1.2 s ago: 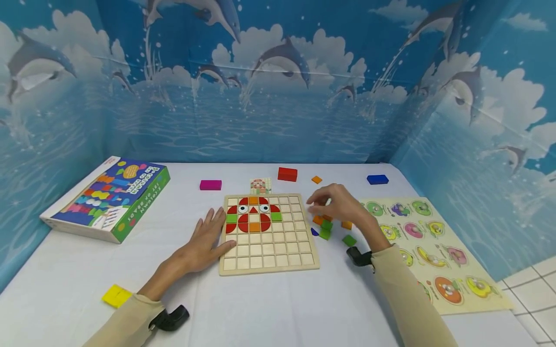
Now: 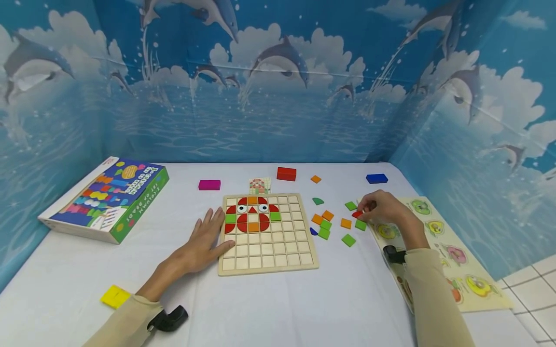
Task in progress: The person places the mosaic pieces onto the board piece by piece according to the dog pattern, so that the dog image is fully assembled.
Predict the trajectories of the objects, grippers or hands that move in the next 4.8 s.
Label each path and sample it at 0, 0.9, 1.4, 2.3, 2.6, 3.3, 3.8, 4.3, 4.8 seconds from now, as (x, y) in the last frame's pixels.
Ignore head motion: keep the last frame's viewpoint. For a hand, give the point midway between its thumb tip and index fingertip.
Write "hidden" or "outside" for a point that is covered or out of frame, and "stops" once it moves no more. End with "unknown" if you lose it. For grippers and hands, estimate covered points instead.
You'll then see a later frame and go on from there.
red quarter-circle tile: (357, 214) (337, 210) (286, 221) (277, 228) stops
right hand: (367, 217) (342, 213) (290, 225) (289, 229) (284, 228) (283, 226) (302, 212) (330, 212) (334, 224)

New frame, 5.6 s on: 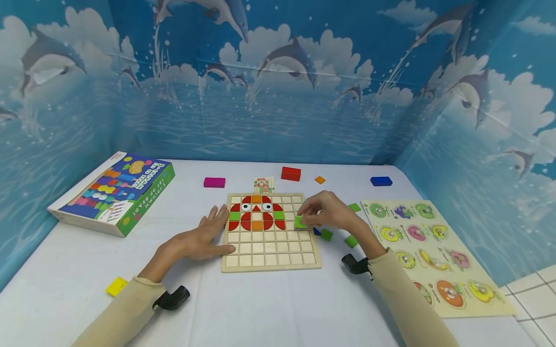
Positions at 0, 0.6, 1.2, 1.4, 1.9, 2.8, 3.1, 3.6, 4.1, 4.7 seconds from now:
green square tile: (300, 223) (258, 236) stops
orange square tile: (331, 216) (331, 216) (331, 216) (331, 216) (331, 215) (330, 215) (328, 215) (298, 221) (271, 234) (270, 235)
right hand: (309, 220) (267, 233) (266, 237) (266, 238) (314, 211) (339, 217) (338, 212) (308, 216) (281, 231) (266, 226)

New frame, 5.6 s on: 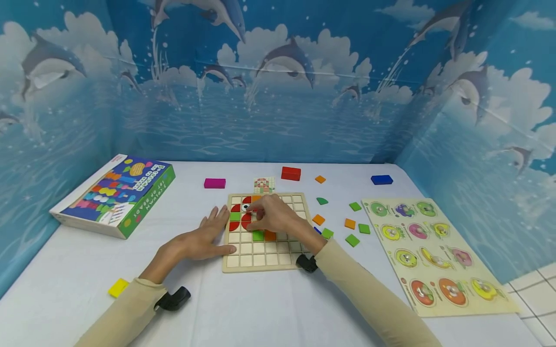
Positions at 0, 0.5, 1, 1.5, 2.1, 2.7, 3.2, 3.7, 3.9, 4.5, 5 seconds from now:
orange square tile: (318, 219) (318, 219) (318, 219) (318, 219) (318, 219) (316, 218) (317, 217) (294, 226) (284, 232) stops
right hand: (256, 219) (291, 217) (289, 217) (289, 217) (328, 206) (327, 220) (329, 218) (305, 225) (295, 230) (293, 234) (302, 227)

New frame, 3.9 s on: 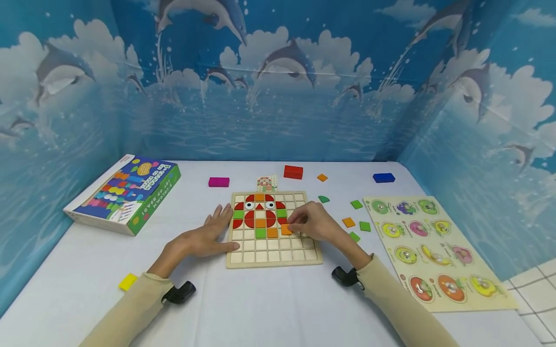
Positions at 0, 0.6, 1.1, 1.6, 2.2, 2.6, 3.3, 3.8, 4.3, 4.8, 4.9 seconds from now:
teal quarter-circle tile: (324, 199) (324, 199) (324, 199) (324, 199) (324, 199) (324, 199) (319, 206) (299, 231) stops
right hand: (296, 228) (295, 232) (303, 225) (340, 205) (358, 201) (334, 200) (330, 208) (306, 227) (304, 228) (325, 226) (326, 227)

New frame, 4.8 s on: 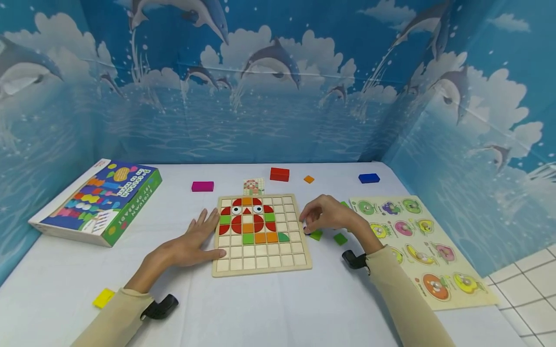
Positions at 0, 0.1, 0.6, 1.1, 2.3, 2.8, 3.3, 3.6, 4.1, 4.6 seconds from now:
small blue half-circle tile: (305, 227) (306, 228) (307, 228) (308, 231) (296, 238) stops
right hand: (313, 228) (314, 230) (314, 231) (318, 229) (303, 236) (302, 236) (299, 234) (306, 226) (326, 234) (325, 228)

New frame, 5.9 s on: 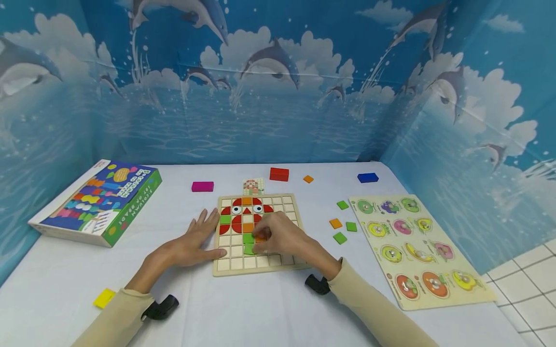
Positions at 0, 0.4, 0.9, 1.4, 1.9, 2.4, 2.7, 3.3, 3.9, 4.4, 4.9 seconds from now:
orange square tile: (335, 224) (335, 224) (335, 224) (335, 224) (335, 224) (336, 222) (331, 220) (269, 244) (260, 248) stops
right hand: (260, 245) (259, 250) (259, 245) (294, 226) (335, 214) (344, 224) (339, 221) (277, 240) (268, 247) (294, 198) (317, 180)

